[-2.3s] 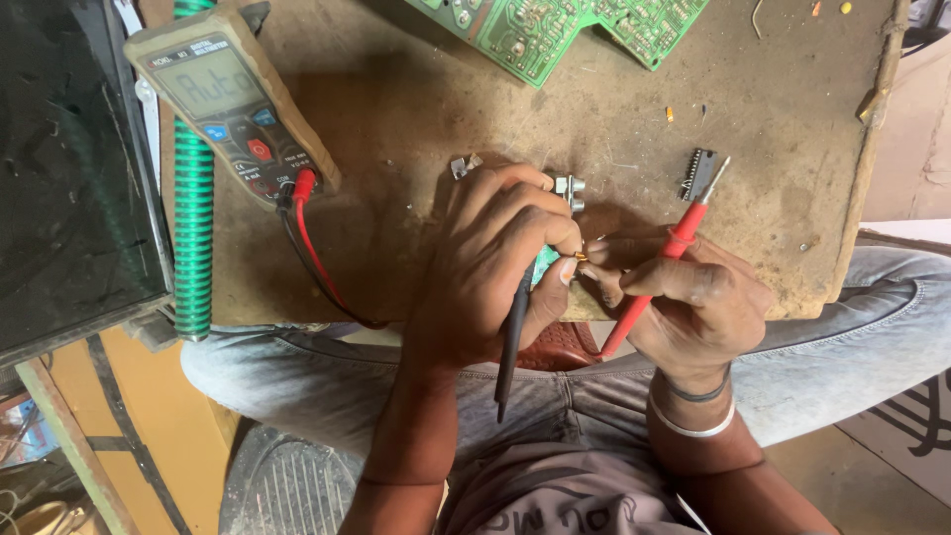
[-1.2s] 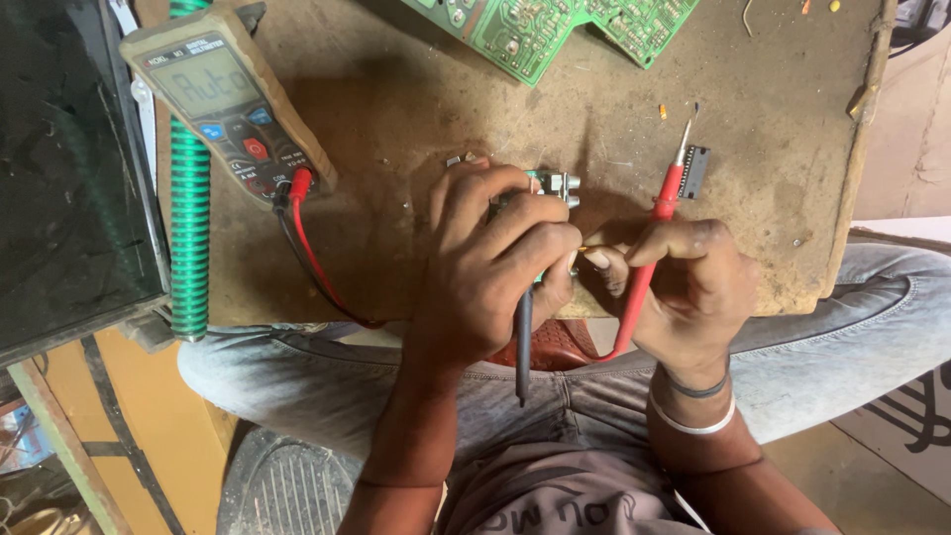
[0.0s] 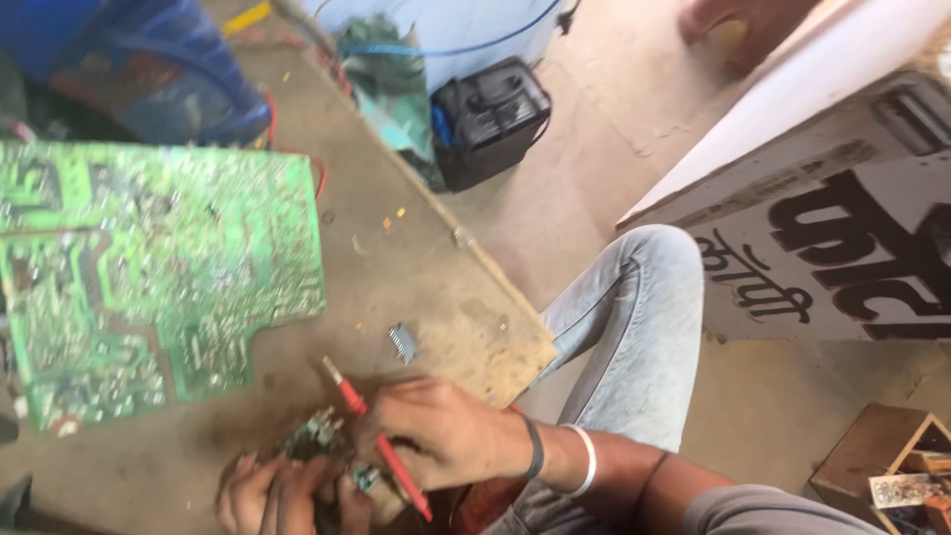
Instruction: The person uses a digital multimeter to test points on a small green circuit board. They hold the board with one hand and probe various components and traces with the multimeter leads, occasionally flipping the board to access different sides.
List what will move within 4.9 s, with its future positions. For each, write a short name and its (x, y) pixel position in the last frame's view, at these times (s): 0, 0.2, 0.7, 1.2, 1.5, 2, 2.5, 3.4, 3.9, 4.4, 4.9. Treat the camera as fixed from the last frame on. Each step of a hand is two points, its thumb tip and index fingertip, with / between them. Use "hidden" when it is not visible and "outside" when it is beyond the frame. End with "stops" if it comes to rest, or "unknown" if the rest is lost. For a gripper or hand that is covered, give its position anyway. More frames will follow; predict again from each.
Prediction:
small green circuit board: (330, 450) (323, 438) (330, 437) (332, 451) (320, 444) (316, 441) (317, 438) (291, 465) (273, 461) (273, 439) (237, 440)
red multimeter probe: (379, 440) (376, 429) (383, 440) (399, 382) (387, 374) (379, 382) (375, 381) (393, 367) (409, 337) (371, 416) (346, 412)
black multimeter probe: hidden hidden hidden (314, 494) (316, 500) (316, 500) (318, 498) (291, 533) outside outside outside
short yellow wire piece: hidden hidden hidden hidden (324, 401) (319, 409) (319, 409) (314, 416) (287, 418) hidden hidden
left hand: (343, 468)/(310, 460) (336, 460)/(318, 462) (338, 461)/(326, 462) (299, 447)/(279, 420) (301, 432)/(285, 407) (299, 426)/(286, 406) (305, 423)/(289, 403) (282, 462)/(240, 455) outside/(273, 480) (253, 462)/(267, 450) (274, 444)/(265, 446)
right hand: (373, 457)/(371, 449) (376, 454)/(374, 449) (387, 455)/(375, 457) (378, 405)/(385, 389) (364, 391)/(372, 376) (359, 402)/(364, 384) (357, 406)/(364, 389) (366, 385)/(383, 367) (408, 344)/(412, 338) (351, 462)/(359, 425) (330, 456)/(322, 430)

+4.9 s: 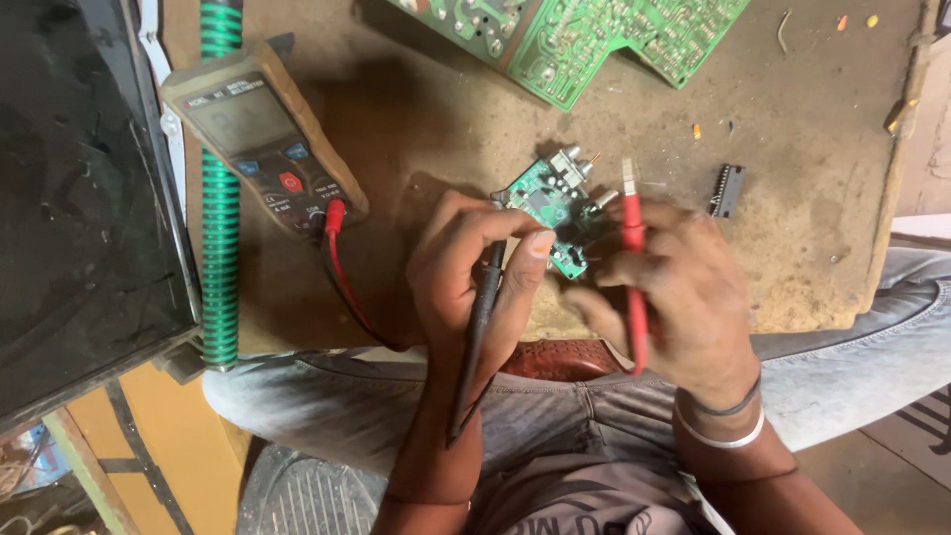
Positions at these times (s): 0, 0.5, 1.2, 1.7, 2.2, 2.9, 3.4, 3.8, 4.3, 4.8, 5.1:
small green circuit board: (553, 208) (556, 249) (546, 241) (556, 221) (575, 221) (577, 247) (554, 253) (541, 268) (564, 271) (552, 271) (554, 266)
red multimeter probe: (635, 267) (637, 272) (647, 249) (654, 241) (640, 274) (681, 313) (650, 319) (603, 330) (611, 327) (591, 329) (582, 324)
black multimeter probe: (480, 324) (462, 332) (410, 298) (454, 291) (468, 294) (469, 273) (439, 270) (416, 301) (473, 292) (487, 303) (519, 286)
short yellow wire piece: hidden hidden (514, 201) (524, 164) (553, 165) hidden hidden hidden hidden hidden hidden
left hand: (549, 236)/(533, 227) (522, 225)/(532, 216) (477, 248)/(487, 234) (525, 240)/(504, 219) (539, 242)/(524, 222) (532, 245)/(518, 225) (529, 229)/(521, 216) (505, 270)/(497, 253) (533, 293)/(524, 270) (541, 297)/(518, 277) (554, 274)/(523, 263)
right hand: (566, 287)/(604, 265) (586, 289)/(617, 271) (598, 259)/(629, 247) (590, 258)/(631, 242) (602, 280)/(622, 265) (658, 328)/(673, 301) (634, 326)/(644, 304) (590, 334)/(597, 316) (598, 325)/(605, 311) (587, 333)/(592, 317) (571, 338)/(573, 314)

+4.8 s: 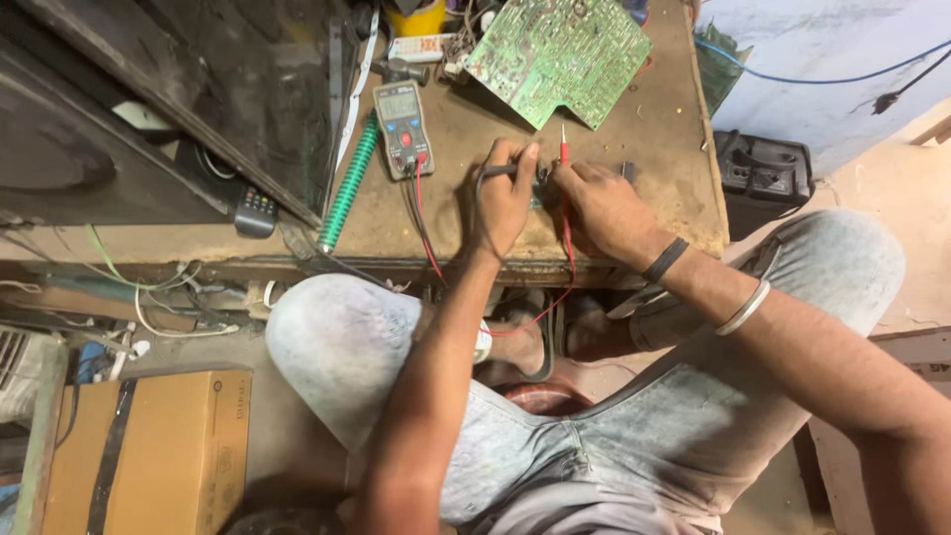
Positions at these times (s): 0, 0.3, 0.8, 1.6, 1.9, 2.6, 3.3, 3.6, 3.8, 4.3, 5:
red multimeter probe: (566, 201) (560, 191) (633, 132) (617, 146) (615, 152) (617, 151) (608, 149) (609, 150) (615, 154) (616, 154) (615, 136)
black multimeter probe: (505, 169) (522, 171) (517, 160) (506, 151) (504, 176) (510, 195) (513, 201) stops
left hand: (533, 147)/(521, 159) (540, 150)/(524, 159) (551, 152)/(532, 167) (529, 150)/(537, 130) (523, 163)/(530, 146) (536, 188)/(534, 167) (540, 192)/(537, 165) (530, 187)/(540, 169) stops
right hand: (565, 209)/(565, 186) (555, 209)/(553, 181) (600, 150)/(590, 147) (594, 169)/(575, 159) (590, 175)/(575, 169) (587, 169)/(572, 168) (578, 168)/(570, 163) (576, 168)/(568, 165) (581, 173)/(575, 169) (582, 171)/(576, 167) (581, 168)/(575, 161)

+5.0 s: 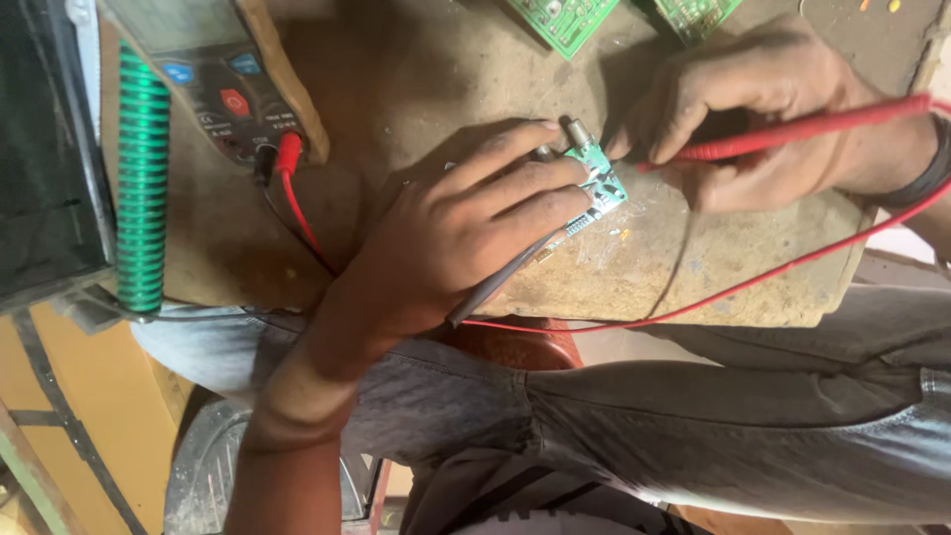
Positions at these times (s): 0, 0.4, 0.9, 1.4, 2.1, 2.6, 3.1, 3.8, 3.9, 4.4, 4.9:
small green circuit board: (588, 190) (589, 195) (563, 205) (570, 202) (580, 186) (580, 190) (580, 185) (579, 187) (567, 189) stops
red multimeter probe: (788, 134) (801, 118) (729, 165) (709, 165) (743, 85) (747, 89) (772, 89) (776, 93) (773, 97) (777, 84) (765, 93)
black multimeter probe: (507, 273) (510, 276) (510, 252) (515, 260) (512, 265) (511, 268) (512, 279) (488, 281) (473, 261) (452, 193) (437, 188)
left hand: (550, 234)/(580, 194) (549, 241)/(578, 192) (544, 239)/(558, 175) (553, 245)/(564, 174) (561, 220)/(574, 178) (562, 226)/(571, 181) (558, 226)/(587, 184) (557, 225)/(556, 185) (557, 218)/(527, 179) (539, 201)/(507, 180) (526, 183)/(499, 168)
right hand: (674, 169)/(669, 162) (689, 181)/(676, 182) (646, 219)/(627, 208) (640, 229)/(609, 215) (663, 134)/(651, 128) (648, 135)/(650, 135) (645, 127)/(674, 127) (653, 134)/(673, 127) (649, 141)/(670, 134) (653, 133)/(669, 125) (650, 138)/(670, 134)

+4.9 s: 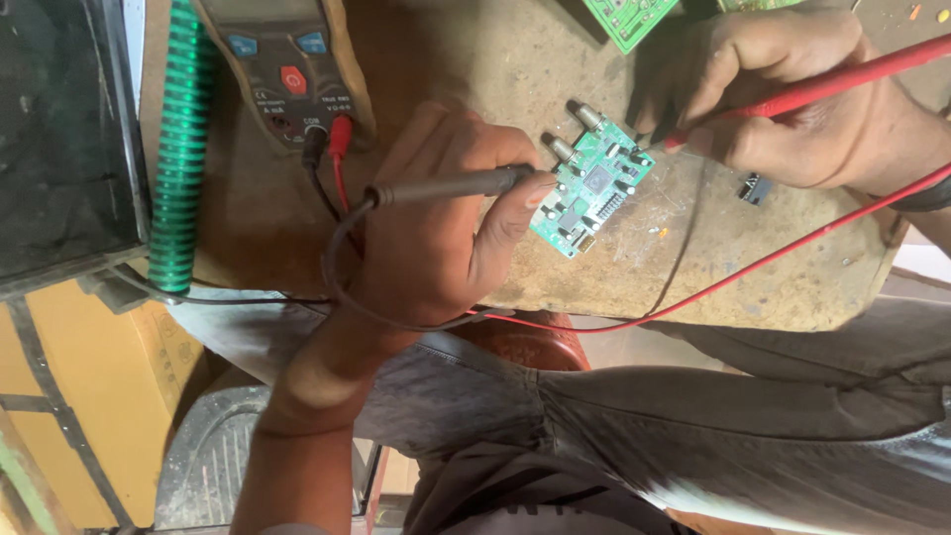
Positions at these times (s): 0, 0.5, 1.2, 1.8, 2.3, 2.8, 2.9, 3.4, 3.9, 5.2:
red multimeter probe: (805, 94) (794, 94) (790, 98) (790, 100) (798, 96) (798, 92) (800, 90) (798, 87) (793, 90) (799, 178)
black multimeter probe: (458, 184) (502, 210) (493, 186) (472, 200) (482, 221) (486, 221) (487, 222) (485, 219) (488, 223) (492, 238)
left hand: (550, 181)/(522, 165) (563, 209)/(546, 179) (548, 185)/(541, 162) (543, 191)/(542, 161) (554, 201)/(549, 166) (557, 198)/(547, 163) (557, 198)/(547, 164) (552, 200)/(547, 159) (551, 199)/(552, 154) (544, 207)/(556, 162)
right hand: (678, 136)/(702, 133) (669, 136)/(693, 131) (666, 136)/(687, 129) (676, 138)/(686, 125) (680, 138)/(687, 126) (682, 138)/(683, 125) (680, 140)/(685, 127) (676, 137)/(683, 123) (674, 142)/(681, 126) (682, 189)/(673, 158)

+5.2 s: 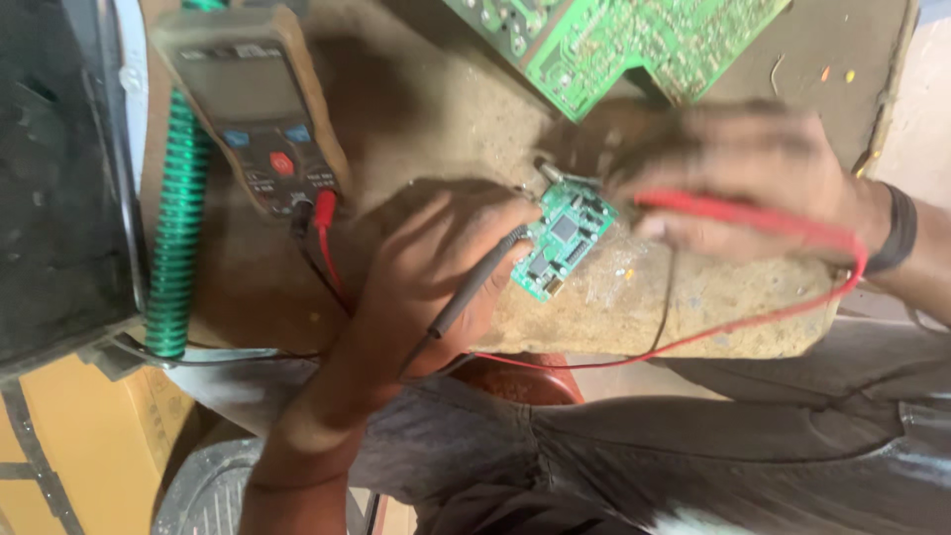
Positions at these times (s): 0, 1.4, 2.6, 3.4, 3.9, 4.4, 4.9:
small green circuit board: (562, 236) (564, 285) (582, 201) (566, 191) (560, 174) (547, 182) (542, 180)
red multimeter probe: (736, 214) (666, 329) (642, 186) (637, 211) (733, 260) (667, 239) (657, 232)
black multimeter probe: (478, 279) (446, 298) (415, 267) (474, 276) (473, 271) stops
left hand: (522, 249)/(530, 211) (502, 272)/(513, 237) (489, 227)/(483, 185) (526, 240)/(516, 200) (520, 230)/(506, 199) stops
right hand: (641, 226)/(630, 201) (620, 332)/(602, 307) (593, 263)/(617, 147) (592, 265)/(618, 184) (615, 242)/(602, 211) (587, 228)/(624, 202) (581, 228)/(590, 196)

